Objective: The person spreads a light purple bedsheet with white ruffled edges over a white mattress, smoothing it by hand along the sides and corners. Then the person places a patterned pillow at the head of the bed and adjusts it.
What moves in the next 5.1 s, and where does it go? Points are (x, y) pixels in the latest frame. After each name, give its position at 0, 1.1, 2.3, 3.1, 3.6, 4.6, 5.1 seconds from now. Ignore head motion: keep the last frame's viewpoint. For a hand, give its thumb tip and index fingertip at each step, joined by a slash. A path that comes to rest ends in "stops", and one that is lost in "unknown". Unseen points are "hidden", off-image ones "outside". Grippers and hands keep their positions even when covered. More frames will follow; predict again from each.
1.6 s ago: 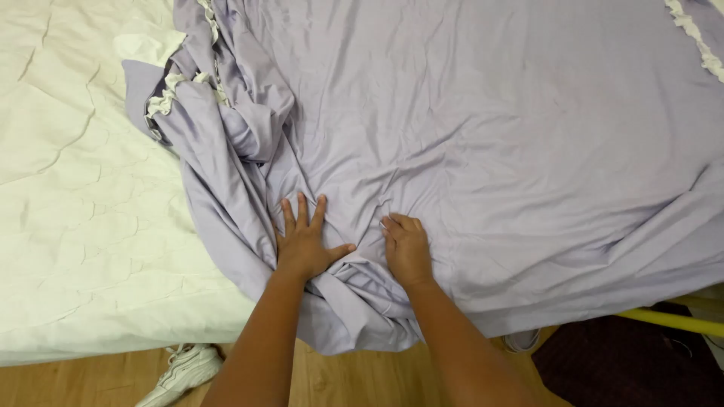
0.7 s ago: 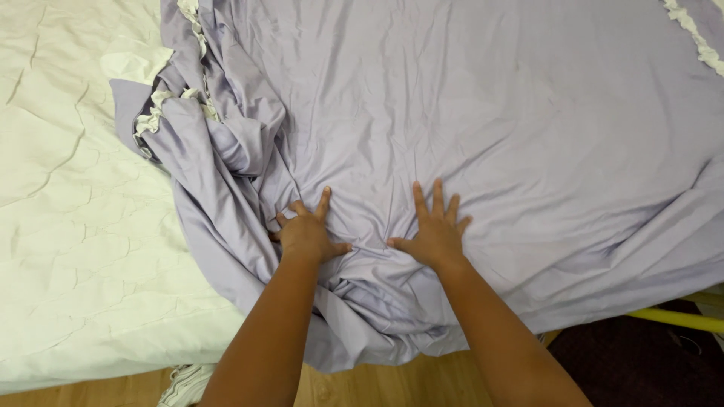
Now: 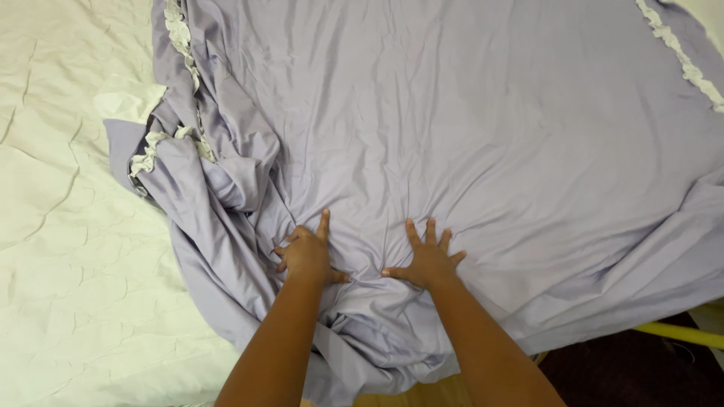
light purple bedsheet with white ruffles: (430, 175) (408, 174) (373, 134) (357, 105) (344, 114) (337, 118) (328, 102)
left hand: (351, 286)/(324, 209) (311, 275)/(303, 226) (272, 158)/(247, 133) (271, 157)/(246, 130) (275, 158)/(248, 132) (261, 121)/(247, 92) (263, 128)/(249, 99)
right hand: (382, 278)/(410, 220) (357, 303)/(384, 223) (363, 297)/(391, 230) (286, 139)/(303, 98) (277, 144)/(289, 111) (276, 144)/(285, 109) (270, 99)/(282, 65)

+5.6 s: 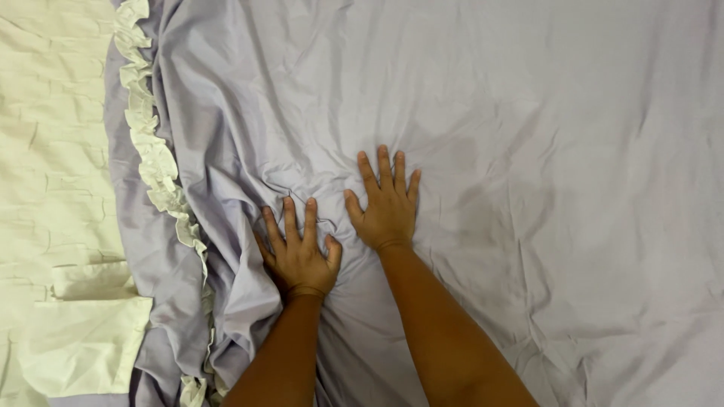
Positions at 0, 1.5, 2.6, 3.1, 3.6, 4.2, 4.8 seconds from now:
light purple bedsheet with white ruffles: (419, 192) (440, 168) (410, 194) (404, 197) (401, 191) (407, 202) (436, 251)
left hand: (327, 237)/(313, 201) (330, 237)/(316, 202) (268, 205)/(240, 171) (162, 239)/(129, 203) (143, 234)/(136, 201) (246, 237)/(214, 202) (255, 234)/(221, 201)
right hand: (348, 192)/(363, 153) (353, 195)/(369, 155) (332, 184)/(330, 143) (333, 189)/(330, 149) (334, 195)/(331, 155) (341, 199)/(339, 160) (318, 256)/(344, 213)

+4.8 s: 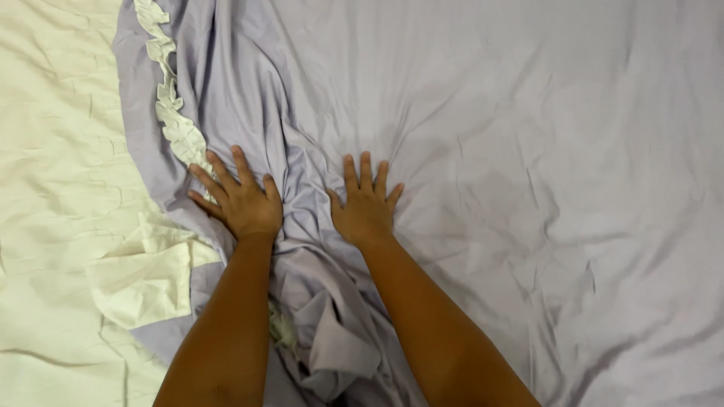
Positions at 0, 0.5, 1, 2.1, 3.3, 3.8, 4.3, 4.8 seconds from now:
light purple bedsheet with white ruffles: (436, 187) (516, 242) (553, 278) (563, 313) (572, 324) (572, 325) (568, 320) (572, 311)
left hand: (267, 179)/(234, 147) (398, 246)/(377, 186) (410, 284)/(379, 238) (394, 298)/(379, 259) (373, 386)/(422, 365) outside outside/(429, 392) (383, 389)/(392, 366)
right hand: (328, 193)/(350, 155) (410, 256)/(449, 226) (444, 310)/(475, 279) outside/(462, 365) outside outside outside outside

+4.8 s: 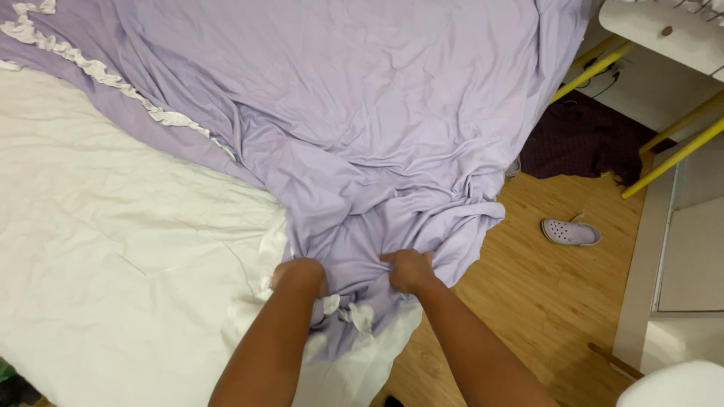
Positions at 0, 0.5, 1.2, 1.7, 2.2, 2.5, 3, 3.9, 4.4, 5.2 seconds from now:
light purple bedsheet with white ruffles: (351, 119) (355, 119) (356, 125) (358, 126) (353, 130) (350, 132) (353, 139) (361, 133) (363, 131) (364, 140)
left hand: (313, 255)/(311, 244) (331, 249)/(348, 225) (325, 287)/(316, 278) (323, 243)/(312, 220) (321, 241)/(304, 200) (271, 229)/(239, 228) (255, 241)/(263, 254) (302, 232)/(307, 235) (297, 234)/(293, 224) (219, 244)/(174, 211)
right hand: (399, 277)/(381, 258) (392, 261)/(391, 217) (399, 266)/(401, 253) (398, 266)/(394, 251) (359, 240)/(367, 197) (345, 241)/(366, 199) (330, 246)/(343, 209) (308, 264)/(309, 221) (320, 248)/(329, 238) (305, 250)/(299, 210)

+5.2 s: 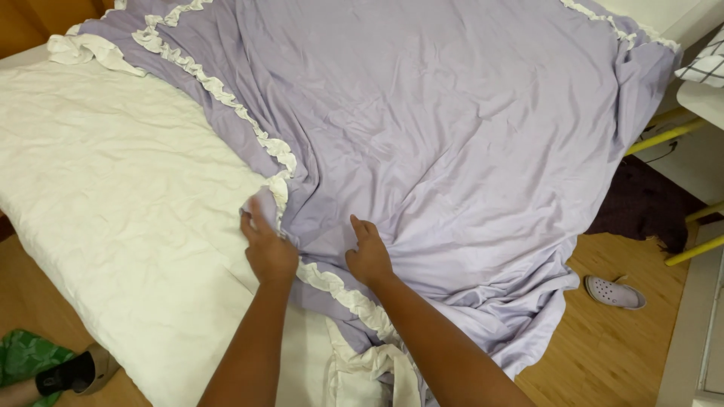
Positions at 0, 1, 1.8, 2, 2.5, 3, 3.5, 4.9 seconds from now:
light purple bedsheet with white ruffles: (424, 158) (427, 154) (420, 147) (430, 151) (423, 157) (421, 156) (410, 154) (369, 148)
left hand: (283, 236)/(250, 201) (318, 259)/(324, 230) (299, 249)/(303, 221) (301, 256)/(308, 223) (312, 254)/(298, 222) (283, 221)/(272, 197) (243, 213)/(235, 202) (265, 250)/(223, 215)
right hand: (354, 253)/(353, 215) (378, 259)/(374, 257) (333, 241)/(345, 202) (328, 235)/(345, 192) (341, 262)/(343, 210) (343, 275)/(342, 221) (338, 276)/(338, 224) (317, 256)/(327, 219)

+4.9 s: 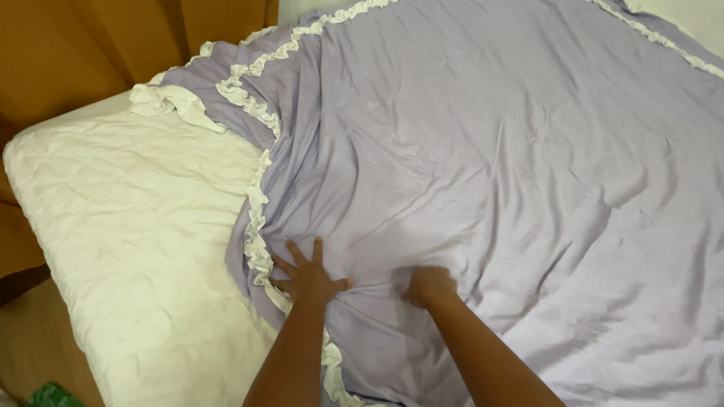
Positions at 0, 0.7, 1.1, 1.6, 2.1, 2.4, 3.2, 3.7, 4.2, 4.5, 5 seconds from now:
light purple bedsheet with white ruffles: (492, 198) (455, 184) (437, 181) (439, 179) (418, 176) (412, 173) (399, 164) (379, 158) (362, 151) (369, 151) (373, 159)
left hand: (353, 286)/(316, 238) (336, 244)/(312, 209) (313, 168)/(296, 138) (298, 164)/(287, 161) (214, 154)/(205, 158) (278, 175)/(255, 155) (276, 192)/(256, 170) (270, 197)/(249, 178) (219, 136)/(200, 126) (237, 149)/(218, 141) (247, 153)/(236, 137)
right hand: (404, 304)/(421, 263) (330, 226)/(349, 189) (329, 205)/(351, 171) (330, 206)/(352, 175) (332, 209)/(351, 176) (334, 209)/(351, 176) (329, 211)/(345, 176) (276, 193)/(284, 160) stops

